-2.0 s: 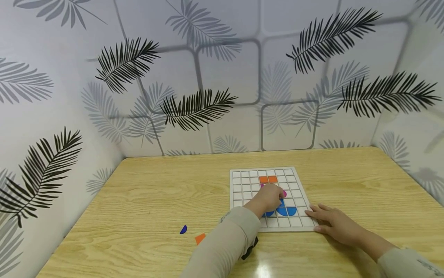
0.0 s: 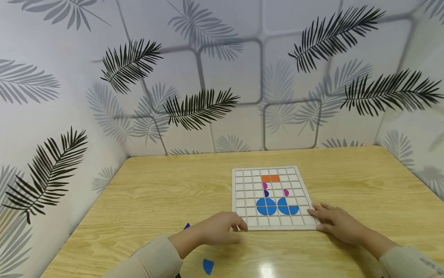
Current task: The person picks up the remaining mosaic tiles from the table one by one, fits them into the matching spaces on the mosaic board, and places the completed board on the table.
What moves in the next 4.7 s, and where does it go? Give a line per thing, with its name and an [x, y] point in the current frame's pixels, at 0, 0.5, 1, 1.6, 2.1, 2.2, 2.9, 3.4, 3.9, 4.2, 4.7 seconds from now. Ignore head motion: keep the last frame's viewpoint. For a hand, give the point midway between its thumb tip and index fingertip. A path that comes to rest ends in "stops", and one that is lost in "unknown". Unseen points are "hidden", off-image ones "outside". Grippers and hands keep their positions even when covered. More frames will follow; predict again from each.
blue quarter-circle tile: [208, 266] [208, 266] [208, 266] [208, 265] [207, 267] [207, 267] [219, 256] [232, 235] [248, 223] [257, 219] [271, 210]
left hand: [245, 227] [226, 244] [214, 255] [214, 257] [212, 260] [211, 260] [223, 247] [237, 226] [252, 215] [259, 210] [269, 201]

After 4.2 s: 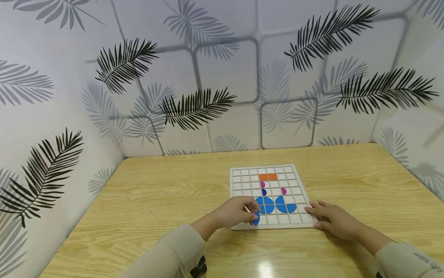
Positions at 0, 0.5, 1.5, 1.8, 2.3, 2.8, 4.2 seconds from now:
blue quarter-circle tile: [255, 219] [269, 209] [288, 199] stops
left hand: [257, 209] [267, 200] [283, 189] stops

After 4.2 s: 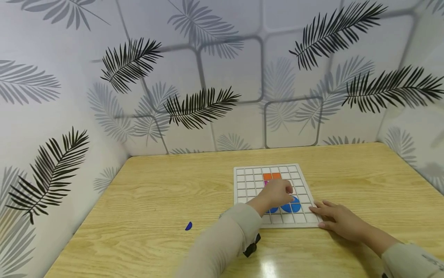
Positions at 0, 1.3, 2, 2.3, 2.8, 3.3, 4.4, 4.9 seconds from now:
left hand: [288, 192] [263, 201] [232, 205] [217, 206] [200, 209] [194, 216] stops

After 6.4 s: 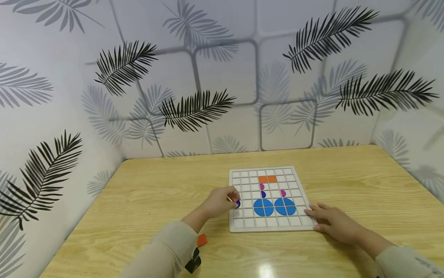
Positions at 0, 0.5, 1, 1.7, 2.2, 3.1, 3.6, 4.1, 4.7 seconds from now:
dark blue semicircle tile: [238, 204] [262, 194] [276, 185] [282, 184] stops
left hand: [238, 198] [259, 188] [273, 179] [277, 177] [277, 179] [278, 179] [275, 175] [263, 175] [249, 186]

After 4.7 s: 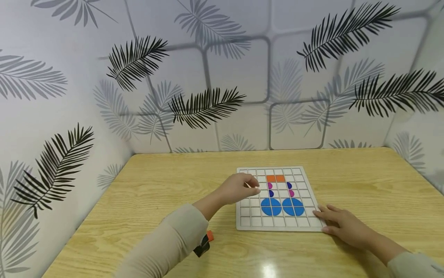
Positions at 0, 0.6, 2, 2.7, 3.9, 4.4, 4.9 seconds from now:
orange square tile: [210, 236] [210, 236] [210, 237] [214, 235] [257, 192] [272, 182] [283, 178]
left hand: [257, 185] [233, 205] [213, 230] [216, 226] [255, 186] [269, 177] [278, 173]

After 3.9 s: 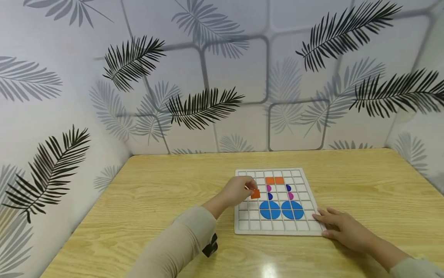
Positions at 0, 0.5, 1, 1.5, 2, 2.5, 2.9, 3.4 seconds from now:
orange square tile: [255, 194] [271, 184] [281, 180] [286, 179] [290, 180] stops
left hand: [253, 187] [267, 178] [277, 174] [280, 173] [283, 173] [285, 176] [284, 178] [281, 172]

